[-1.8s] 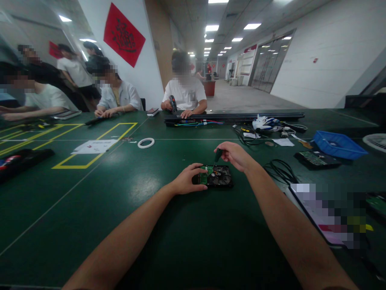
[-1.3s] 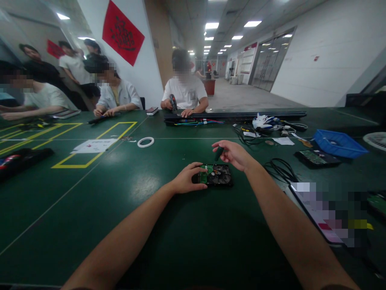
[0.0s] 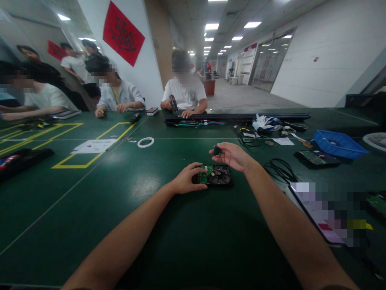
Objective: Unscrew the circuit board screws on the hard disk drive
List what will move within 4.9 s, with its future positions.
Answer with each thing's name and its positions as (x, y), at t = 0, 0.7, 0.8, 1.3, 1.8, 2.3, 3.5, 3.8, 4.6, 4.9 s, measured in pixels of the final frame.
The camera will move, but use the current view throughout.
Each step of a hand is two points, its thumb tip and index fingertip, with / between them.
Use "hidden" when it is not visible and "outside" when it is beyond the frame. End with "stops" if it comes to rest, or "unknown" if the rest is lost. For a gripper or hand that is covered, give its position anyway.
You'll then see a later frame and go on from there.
right hand: (217, 145)/(217, 146) (217, 147)/(218, 148) (217, 146)/(218, 148) (218, 146)/(213, 148) (217, 145)/(214, 145) (218, 146)/(218, 147) (217, 146)/(213, 148) (214, 146)/(211, 146) (210, 148)/(212, 149) (213, 154)/(215, 148)

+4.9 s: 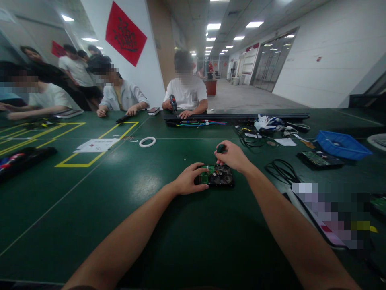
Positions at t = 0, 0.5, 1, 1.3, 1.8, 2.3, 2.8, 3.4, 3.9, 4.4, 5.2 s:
dark green-handled screwdriver: (220, 151) (221, 152) (222, 151) (222, 151) (228, 146) (225, 156) (224, 161) (225, 161) (221, 154) (218, 155) (221, 153)
right hand: (215, 155)/(216, 149) (213, 153)/(220, 152) (214, 151)/(220, 152) (214, 151)/(221, 152) (222, 145)/(226, 144) (224, 158)/(223, 156) (224, 164)/(222, 165) (225, 165)/(224, 166) (214, 156)/(214, 156) (210, 156)/(209, 157) (214, 154)/(214, 154)

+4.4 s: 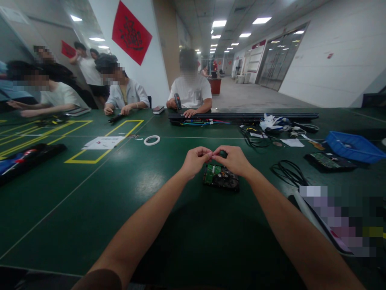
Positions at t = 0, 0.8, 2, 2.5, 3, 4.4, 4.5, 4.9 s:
dark green-handled screwdriver: (223, 155) (226, 153) (232, 162) (226, 160) (224, 162) (227, 156) (229, 153) (231, 147)
left hand: (215, 152)/(212, 154) (214, 155)/(214, 155) (208, 185)/(218, 171) (210, 185)/(219, 173) (210, 185)/(219, 173) (211, 185)/(219, 173) (215, 188)/(219, 173) (222, 193)/(221, 173)
right hand: (214, 156)/(214, 156) (218, 154)/(218, 154) (231, 167)/(231, 168) (221, 164)/(221, 164) (220, 166)/(219, 166) (224, 159)/(221, 157) (227, 156)/(223, 151) (227, 148)/(232, 136)

